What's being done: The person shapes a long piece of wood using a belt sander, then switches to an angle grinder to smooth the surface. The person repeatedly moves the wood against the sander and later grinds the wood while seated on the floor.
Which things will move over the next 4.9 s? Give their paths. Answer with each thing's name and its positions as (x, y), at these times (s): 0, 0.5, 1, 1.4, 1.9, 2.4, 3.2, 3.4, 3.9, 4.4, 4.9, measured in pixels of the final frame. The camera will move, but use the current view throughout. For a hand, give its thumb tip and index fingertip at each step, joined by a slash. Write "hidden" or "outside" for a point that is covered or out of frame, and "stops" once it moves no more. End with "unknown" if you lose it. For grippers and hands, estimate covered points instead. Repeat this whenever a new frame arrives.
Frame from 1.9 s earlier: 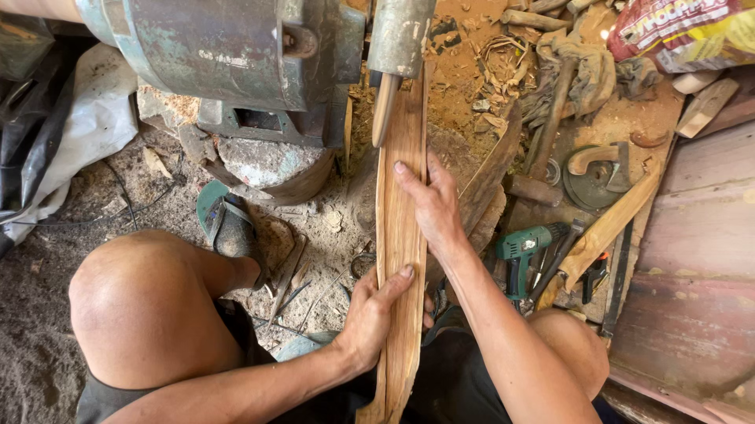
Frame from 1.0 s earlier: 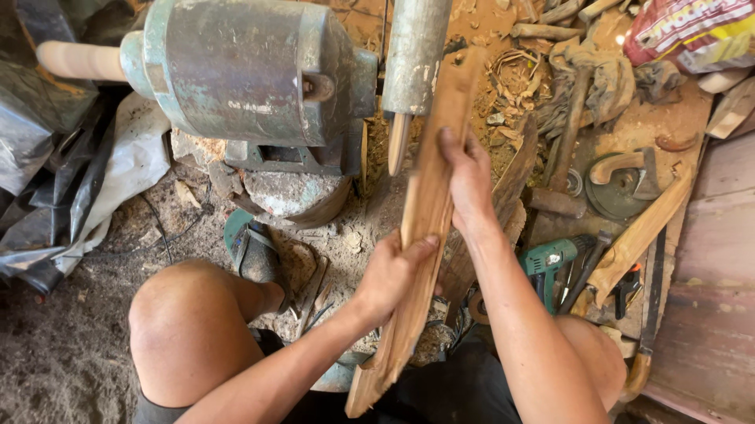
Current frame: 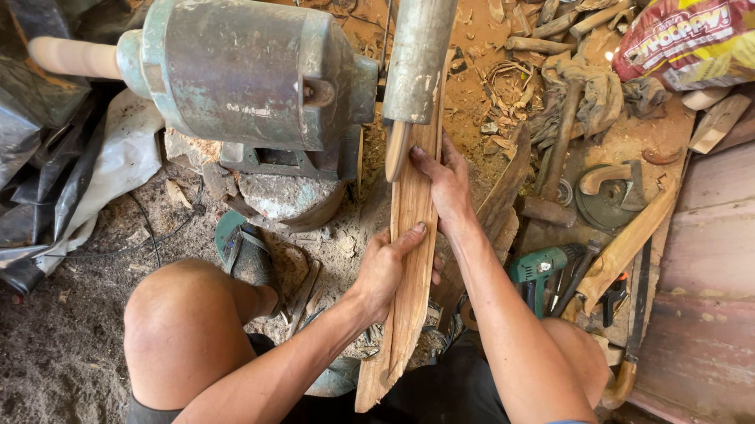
long carved wooden sheath piece: (414, 203) (415, 196) (408, 215) (414, 199) (413, 199) (411, 229) (413, 208) (416, 198) (415, 249) (435, 273) (507, 195)
left hand: (422, 226)/(433, 239) (422, 217)/(432, 235) (416, 239)/(428, 253) (419, 220)/(430, 235) (419, 220)/(431, 232) (420, 252)/(431, 262) (419, 229)/(429, 240) (422, 218)/(433, 232) (425, 275)/(436, 285) (434, 329)/(425, 310) (440, 335)/(440, 331)
right hand: (415, 153)/(426, 127) (417, 145)/(432, 119) (407, 165)/(411, 146) (418, 148)/(438, 124) (414, 148)/(430, 126) (411, 178)/(417, 155) (415, 155)/(430, 127) (419, 145)/(432, 120) (413, 197)/(416, 174) (459, 223)/(436, 220) (521, 155)/(531, 138)

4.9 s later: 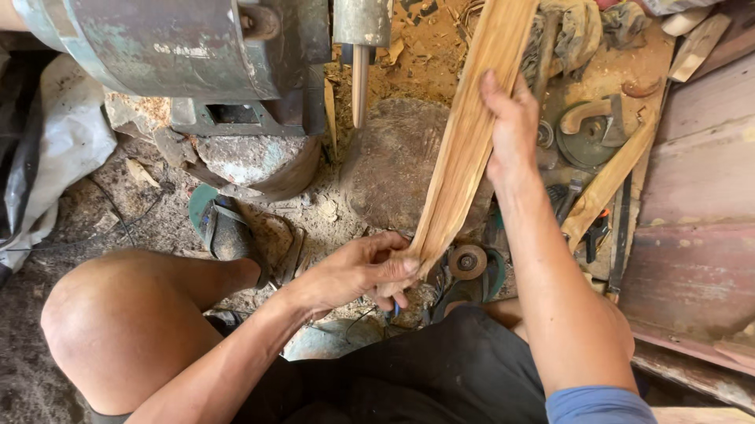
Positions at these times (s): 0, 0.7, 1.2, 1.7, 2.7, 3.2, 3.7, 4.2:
long carved wooden sheath piece: (474, 118) (409, 5) (396, 9) (396, 12) (392, 10) (393, 12) (396, 18) (398, 29)
left hand: (412, 266)/(415, 267) (376, 157)/(379, 155) (369, 130)/(375, 132) (368, 126)/(374, 129) (367, 123)/(373, 126) (366, 130)/(372, 132) (369, 141)/(375, 141) (367, 162)/(372, 164)
right hand: (486, 75)/(498, 61) (407, 17)/outside (396, 6)/outside (395, 1)/outside outside (394, 8)/outside (395, 26)/outside (396, 38)/(404, 14)

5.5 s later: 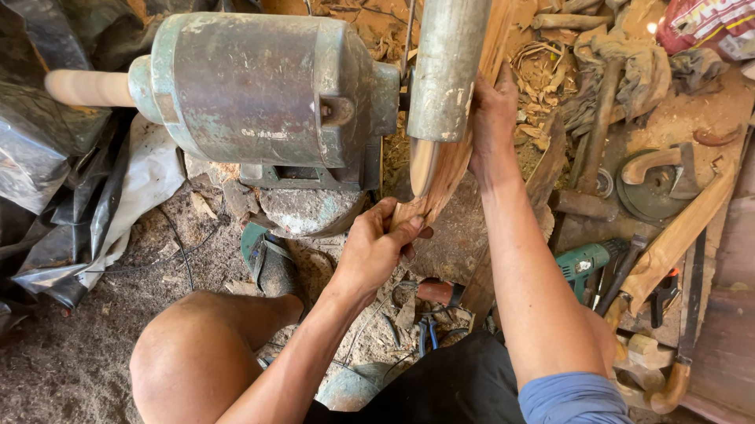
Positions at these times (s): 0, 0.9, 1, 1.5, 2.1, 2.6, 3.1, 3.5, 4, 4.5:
long carved wooden sheath piece: (481, 77) (454, 93) (454, 96) (454, 98) (452, 92) (455, 94) (460, 108) (454, 122) (454, 158) (453, 205)
left hand: (421, 220)/(423, 218) (422, 209)/(426, 209) (422, 209)/(427, 208) (423, 209)/(427, 207) (424, 208)/(428, 208) (425, 224)/(430, 223) (425, 251)/(428, 250) (423, 269)/(426, 271) (422, 308)/(425, 309) (426, 360)/(428, 356)
right hand: (474, 67)/(496, 47) (459, 72)/(459, 58) (459, 67)/(451, 58) (461, 60)/(442, 68) (456, 73)/(451, 54) (453, 94)/(450, 75) (455, 119)/(462, 95) (451, 136)/(469, 116) (440, 156)/(465, 138) (437, 204)/(473, 174)

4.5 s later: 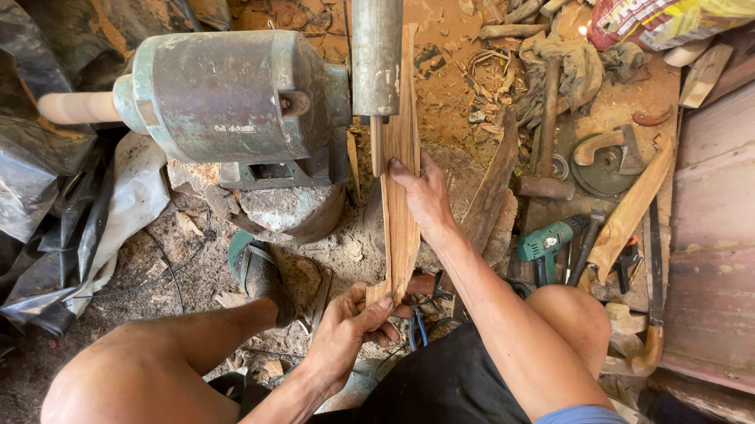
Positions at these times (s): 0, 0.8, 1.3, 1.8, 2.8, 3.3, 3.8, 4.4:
long carved wooden sheath piece: (401, 167) (393, 155) (397, 107) (397, 80) (403, 106) (402, 141) (405, 176) (451, 183)
left hand: (388, 297)/(393, 299) (382, 288)/(385, 287) (380, 224)/(384, 229) (381, 181)/(386, 185) (384, 225)/(390, 227) (387, 269)/(390, 274) (392, 307)/(397, 306) (402, 348)/(397, 343)
right hand: (390, 171)/(421, 146) (386, 154)/(419, 139) (397, 100)/(406, 86) (400, 73)/(396, 63) (402, 105)/(415, 93) (391, 144)/(420, 129) (394, 178)/(423, 154) (461, 182)/(436, 196)

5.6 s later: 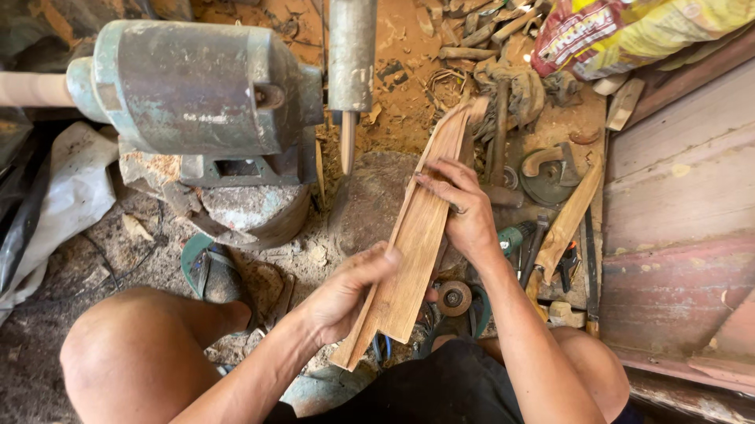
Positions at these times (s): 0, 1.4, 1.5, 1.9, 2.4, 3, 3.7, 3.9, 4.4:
long carved wooden sheath piece: (419, 236) (365, 165) (366, 167) (366, 194) (372, 237) (373, 243) (375, 229) (376, 244) (376, 245)
left hand: (392, 253)/(414, 257) (368, 207)/(375, 217) (367, 211)/(374, 221) (373, 249)/(379, 251) (395, 311)/(400, 306) (409, 332)/(416, 326) (404, 314)/(409, 314) (411, 323)/(414, 316) (397, 287)/(396, 276)
right hand: (426, 201)/(414, 177) (362, 133)/(378, 108) (363, 134)/(377, 112) (357, 163)/(370, 136) (366, 224)/(392, 198) (362, 200)/(375, 178) (367, 183)/(382, 165) (363, 191)/(377, 171) (365, 196)/(376, 175)

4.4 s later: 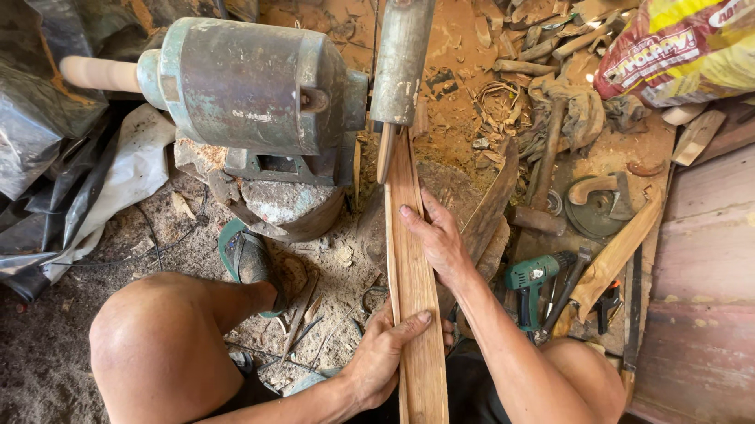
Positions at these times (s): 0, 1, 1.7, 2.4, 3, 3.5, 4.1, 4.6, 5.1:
long carved wooden sheath piece: (410, 265) (415, 268) (454, 274) (473, 284) (444, 260) (469, 239) (612, 352) outside outside
left hand: (429, 315)/(428, 300) (436, 320)/(437, 307) (499, 364)/(495, 345) (530, 355)/(522, 333) (488, 297)/(480, 270) (481, 296)/(473, 266) outside/(553, 399) outside outside
right hand: (404, 213)/(416, 190) (403, 216)/(401, 189) (595, 264)/(616, 241) outside outside outside outside outside outside

